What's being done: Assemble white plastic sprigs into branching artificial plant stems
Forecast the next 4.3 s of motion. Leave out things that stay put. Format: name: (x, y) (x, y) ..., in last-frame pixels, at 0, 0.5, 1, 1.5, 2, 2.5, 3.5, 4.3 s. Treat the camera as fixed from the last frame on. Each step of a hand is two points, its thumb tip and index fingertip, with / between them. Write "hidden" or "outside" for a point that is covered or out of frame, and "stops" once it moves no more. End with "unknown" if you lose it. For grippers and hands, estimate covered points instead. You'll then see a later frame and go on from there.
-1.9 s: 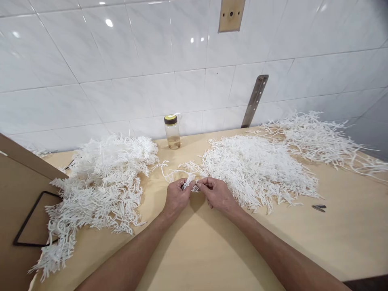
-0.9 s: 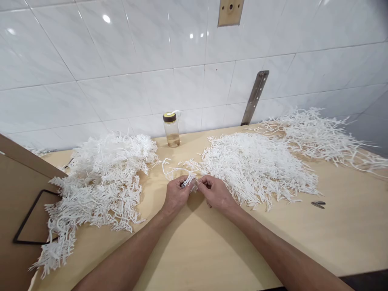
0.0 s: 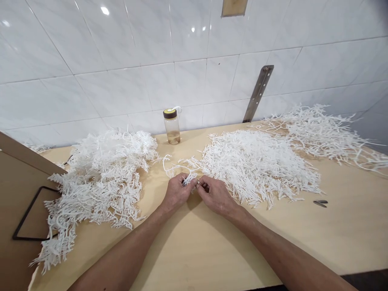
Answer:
left hand: (197, 179)/(191, 187) (198, 180)/(193, 187) (197, 180)/(190, 188) (197, 174)/(193, 183) (193, 170)/(192, 180) (194, 173)/(190, 184) (198, 177)/(191, 187) (196, 175)/(187, 183)
right hand: (200, 186)/(202, 192) (199, 188)/(201, 193) (199, 188)/(202, 193) (203, 180)/(205, 186) (217, 167)/(219, 170) (195, 182)/(196, 187) (200, 184)/(201, 189) (200, 182)/(202, 188)

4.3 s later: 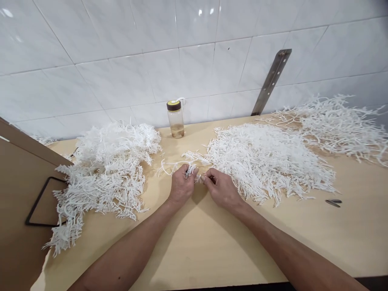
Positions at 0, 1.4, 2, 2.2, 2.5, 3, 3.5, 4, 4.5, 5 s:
white branching plastic stem: (191, 169) (180, 164) (189, 169) (191, 168) (192, 169) (192, 169) (192, 171) (188, 167) (191, 169) (184, 164)
left hand: (199, 169)/(190, 177) (188, 162)/(184, 172) (198, 168)/(194, 176) (200, 168)/(196, 176) (200, 168)/(196, 178) (199, 171)/(194, 179) (201, 171)/(194, 179) (198, 168)/(194, 174) (200, 169)/(195, 178) (195, 164)/(190, 171)
right hand: (204, 176)/(205, 183) (207, 173)/(204, 174) (199, 176)/(199, 181) (198, 177)/(199, 182) (201, 177)/(201, 180) (203, 178)/(201, 181) (204, 177)/(204, 184) (212, 171)/(213, 172) (200, 177)/(202, 183) (196, 188)/(196, 195)

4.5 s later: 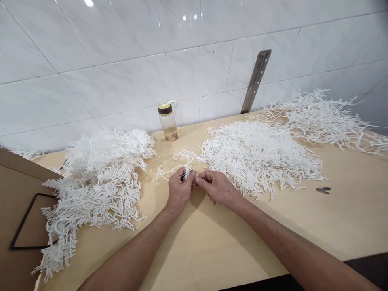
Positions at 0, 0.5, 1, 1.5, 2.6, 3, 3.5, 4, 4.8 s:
white branching plastic stem: (187, 171) (180, 166) (185, 172) (189, 172) (200, 173) (196, 179) (195, 179) stops
left hand: (196, 171)/(191, 180) (191, 166)/(187, 174) (187, 164)/(192, 167) (191, 166)/(194, 163) (205, 182)/(210, 172) (201, 174)/(199, 171) (200, 173)/(195, 183) (199, 174)/(196, 182) (202, 174)/(195, 183)
right hand: (196, 179)/(199, 185) (194, 190)/(195, 197) (239, 153)/(236, 149) (201, 173)/(199, 172) (201, 167)/(201, 172) (201, 168)/(200, 172) (202, 169)/(201, 172) (201, 171)/(199, 173) (204, 172)/(202, 175)

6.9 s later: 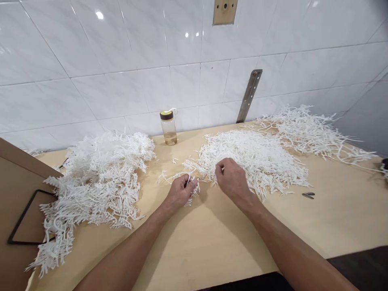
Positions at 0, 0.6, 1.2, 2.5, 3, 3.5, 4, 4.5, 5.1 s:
white branching plastic stem: (191, 181) (189, 178) (189, 180) (196, 171) (192, 167) (194, 167) (192, 167) (195, 167) (195, 168)
left hand: (199, 179)/(190, 187) (196, 176)/(188, 185) (196, 176)/(190, 186) (200, 169)/(195, 178) (196, 166)/(191, 175) (200, 164)/(194, 173) (197, 161)/(195, 170) (199, 164)/(194, 174) (199, 165)/(193, 174)
right hand: (219, 166)/(217, 170) (199, 177)/(196, 177) (198, 180)/(194, 181) (206, 173)/(203, 174) (202, 169)/(199, 171) (220, 157)/(220, 158) (205, 165)/(201, 165) (203, 169)/(200, 173) (202, 170)/(200, 174)

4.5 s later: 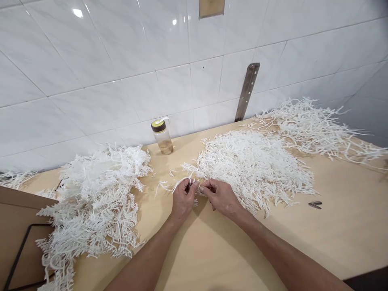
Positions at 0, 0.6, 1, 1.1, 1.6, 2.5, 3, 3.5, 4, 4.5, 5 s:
right hand: (201, 187)/(200, 190) (201, 188)/(200, 191) (201, 190)/(203, 195) (201, 191)/(203, 196) (202, 191)/(203, 195) (202, 188)/(202, 192) (202, 189)/(200, 190) (205, 192)/(200, 195) (202, 189)/(202, 194) (213, 177)/(214, 180) (203, 187)/(200, 188)

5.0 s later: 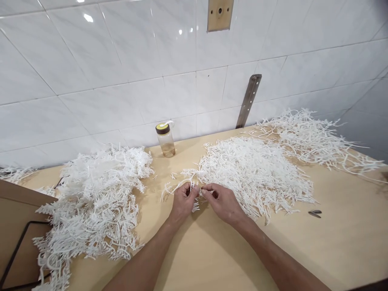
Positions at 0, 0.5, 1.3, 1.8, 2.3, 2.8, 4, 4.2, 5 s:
small white plastic sprig: hidden hidden hidden (214, 184) (202, 193) (202, 193) hidden hidden hidden
left hand: (199, 186)/(196, 195) (199, 188)/(193, 198) (194, 184)/(191, 193) (196, 184)/(194, 191) (199, 186)/(195, 192) (199, 185)/(195, 192) (190, 180)/(196, 184) (190, 181)/(195, 183) (192, 181)/(195, 177)
right hand: (205, 190)/(202, 191) (204, 196)/(203, 202) (221, 182)/(222, 187) (214, 187)/(211, 183) (202, 194)/(199, 192) (203, 194)/(200, 194) (219, 183)/(219, 185) (225, 180)/(223, 179) (197, 200)/(194, 197)

